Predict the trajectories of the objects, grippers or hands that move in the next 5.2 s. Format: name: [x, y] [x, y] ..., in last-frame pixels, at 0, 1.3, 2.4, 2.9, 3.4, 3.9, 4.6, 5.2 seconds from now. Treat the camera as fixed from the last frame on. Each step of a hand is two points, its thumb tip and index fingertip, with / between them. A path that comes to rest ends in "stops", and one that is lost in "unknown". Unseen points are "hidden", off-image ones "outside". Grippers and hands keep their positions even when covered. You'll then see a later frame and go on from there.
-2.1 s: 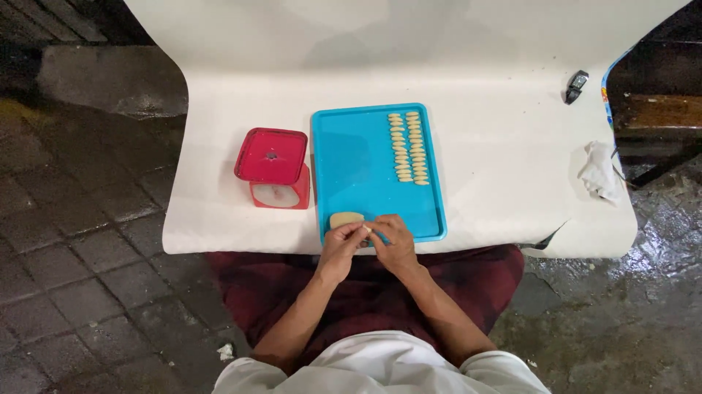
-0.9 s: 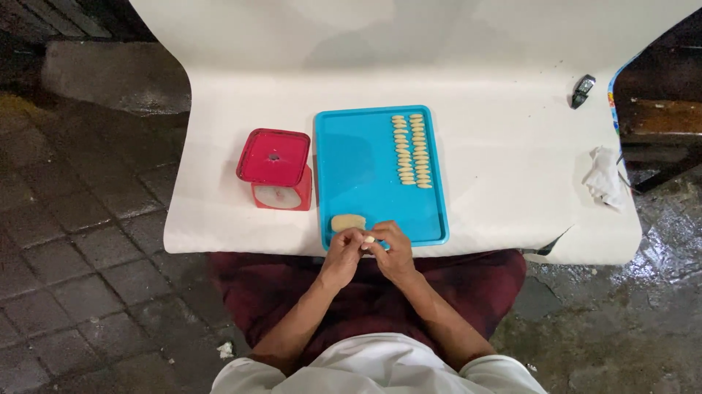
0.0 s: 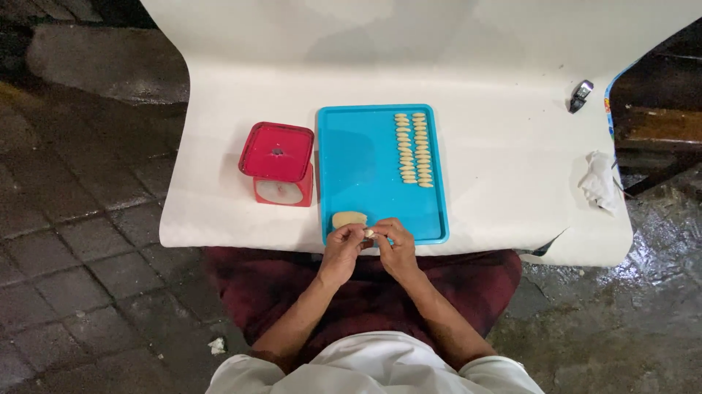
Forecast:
left hand: [363, 226]/[365, 230] [372, 233]/[365, 239] [369, 225]/[376, 229] [368, 224]/[372, 227] [367, 228]/[372, 235] [376, 231]/[375, 219] [378, 235]/[379, 227] [371, 241]/[365, 230]
right hand: [373, 232]/[369, 232] [362, 242]/[367, 236] [375, 232]/[372, 220] [373, 231]/[379, 221] [372, 237]/[366, 231] [383, 231]/[379, 224] [378, 231]/[374, 234] [371, 235]/[369, 228]

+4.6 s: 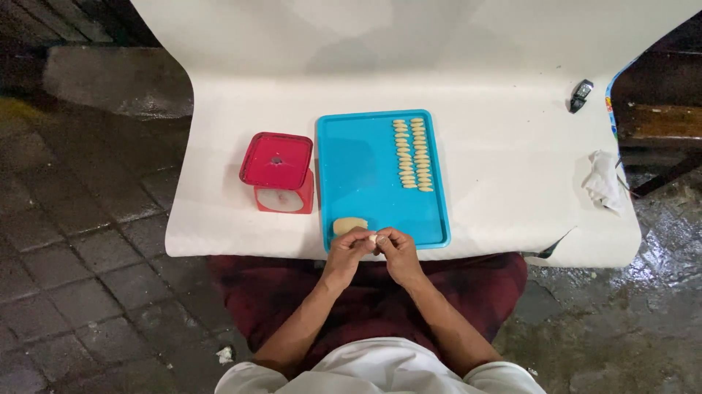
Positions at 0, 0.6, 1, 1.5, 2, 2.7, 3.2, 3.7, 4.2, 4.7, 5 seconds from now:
left hand: [376, 240]/[377, 232] [369, 246]/[363, 236] [362, 243]/[364, 238] [374, 243]/[378, 238] [382, 239]/[377, 235] [369, 240]/[373, 237] [366, 240]/[366, 233] [372, 245]/[371, 228] [378, 233]/[378, 232] [377, 234]/[377, 239] [377, 228]/[377, 242]
right hand: [376, 236]/[373, 240] [369, 240]/[367, 233] [362, 243]/[368, 234] [376, 246]/[373, 252] [387, 236]/[379, 247] [366, 250]/[377, 235] [361, 242]/[366, 238] [371, 237]/[370, 237] [385, 234]/[381, 234] [379, 239]/[372, 227] [379, 234]/[375, 236]

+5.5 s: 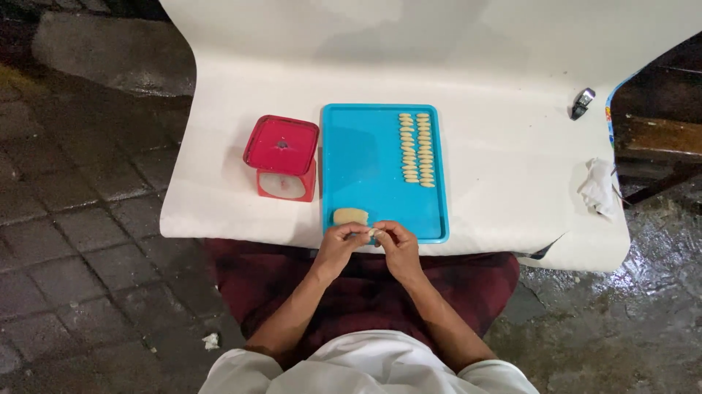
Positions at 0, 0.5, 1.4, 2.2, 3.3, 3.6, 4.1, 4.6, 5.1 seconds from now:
right hand: [377, 231]/[374, 224] [379, 230]/[378, 234] [381, 232]/[372, 230] [370, 232]/[370, 230] [373, 241]/[374, 228] [376, 239]/[372, 234] [376, 238]/[369, 232] [373, 236]/[372, 231] [367, 243]/[370, 248]

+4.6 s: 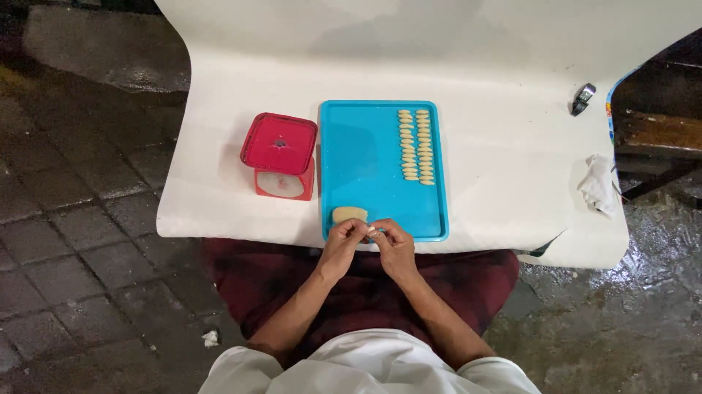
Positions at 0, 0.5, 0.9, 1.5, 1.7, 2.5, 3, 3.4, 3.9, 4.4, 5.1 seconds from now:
left hand: [366, 223]/[368, 234] [364, 228]/[369, 228] [371, 229]/[370, 242] [369, 227]/[376, 233] [371, 228]/[376, 235] [369, 226]/[372, 243] [371, 227]/[369, 224] [373, 233]/[373, 219] [377, 238]/[375, 225] stops
right hand: [371, 232]/[370, 227] [365, 239]/[368, 244] [373, 236]/[372, 232] [379, 236]/[379, 233] [381, 234]/[377, 225] [378, 230]/[373, 229] [378, 229]/[368, 229] [376, 231]/[373, 229] [382, 229]/[378, 228] stops

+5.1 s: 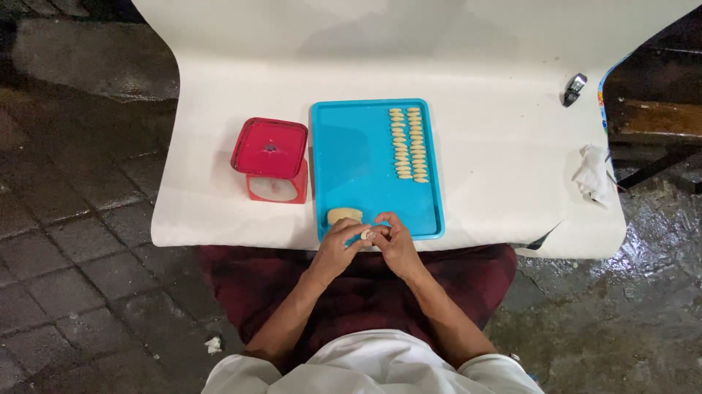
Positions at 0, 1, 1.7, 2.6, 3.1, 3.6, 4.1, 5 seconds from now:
left hand: [370, 240]/[370, 225] [369, 235]/[376, 236] [363, 227]/[363, 230] [369, 225]/[370, 230] [367, 229]/[367, 227] [371, 232]/[369, 226] [368, 232]/[370, 234] [364, 231]/[365, 223]

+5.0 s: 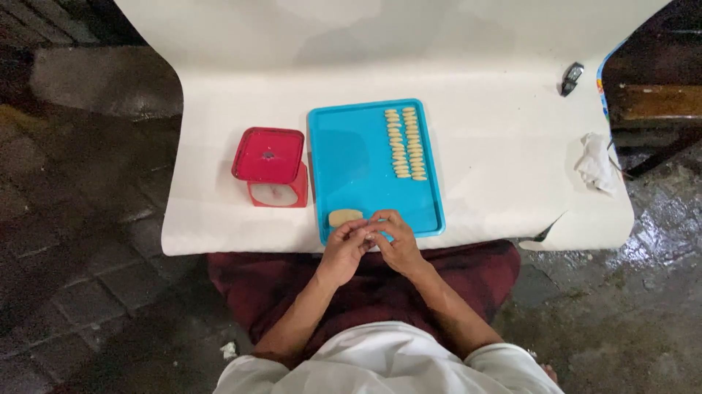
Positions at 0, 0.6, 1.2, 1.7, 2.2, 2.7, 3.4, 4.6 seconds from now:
left hand: [363, 231]/[364, 223] [367, 228]/[366, 219] [367, 228]/[369, 218] [370, 230]/[370, 217] [363, 226]/[369, 226] [368, 234]/[369, 225] [374, 236]/[366, 214] [378, 240]/[382, 222]
right hand: [368, 233]/[363, 229] [371, 223]/[374, 218] [374, 221]/[369, 223] [372, 228]/[371, 224] [367, 229]/[359, 221] [369, 231]/[368, 225] [367, 234]/[366, 234] [393, 209]/[388, 181]

